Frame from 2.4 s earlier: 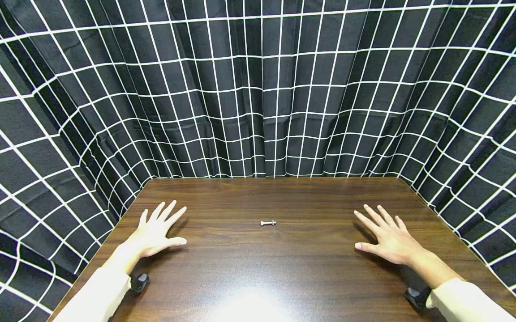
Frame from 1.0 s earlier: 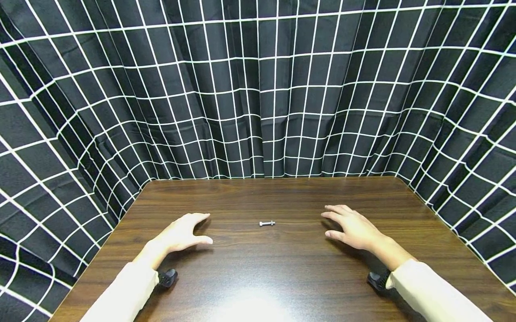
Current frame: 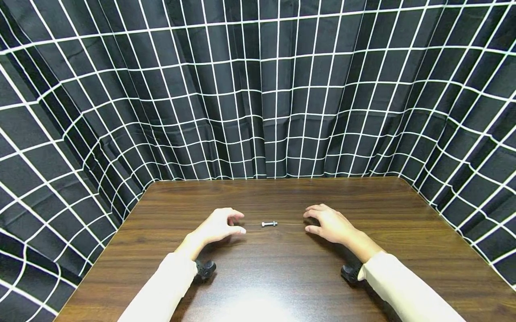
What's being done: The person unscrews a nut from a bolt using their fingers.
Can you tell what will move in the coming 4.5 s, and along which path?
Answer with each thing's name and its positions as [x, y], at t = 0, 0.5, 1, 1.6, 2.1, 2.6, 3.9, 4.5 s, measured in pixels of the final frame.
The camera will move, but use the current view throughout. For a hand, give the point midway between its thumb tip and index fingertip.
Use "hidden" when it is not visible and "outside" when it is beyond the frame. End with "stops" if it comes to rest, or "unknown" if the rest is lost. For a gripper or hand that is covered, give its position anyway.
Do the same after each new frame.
silver metal bolt: [269, 224] [269, 224] [269, 224] [270, 224] [270, 225] [272, 223] [277, 207] [278, 203]
small silver hex nut: [274, 224] [274, 224] [274, 224] [276, 224] [275, 225] [277, 223] [282, 206] [285, 202]
left hand: [249, 224] [255, 222] [262, 221] [271, 225] [271, 227] [273, 223] [277, 208] [278, 203]
right hand: [310, 223] [301, 222] [292, 224] [284, 224] [281, 225] [283, 224] [289, 206] [291, 202]

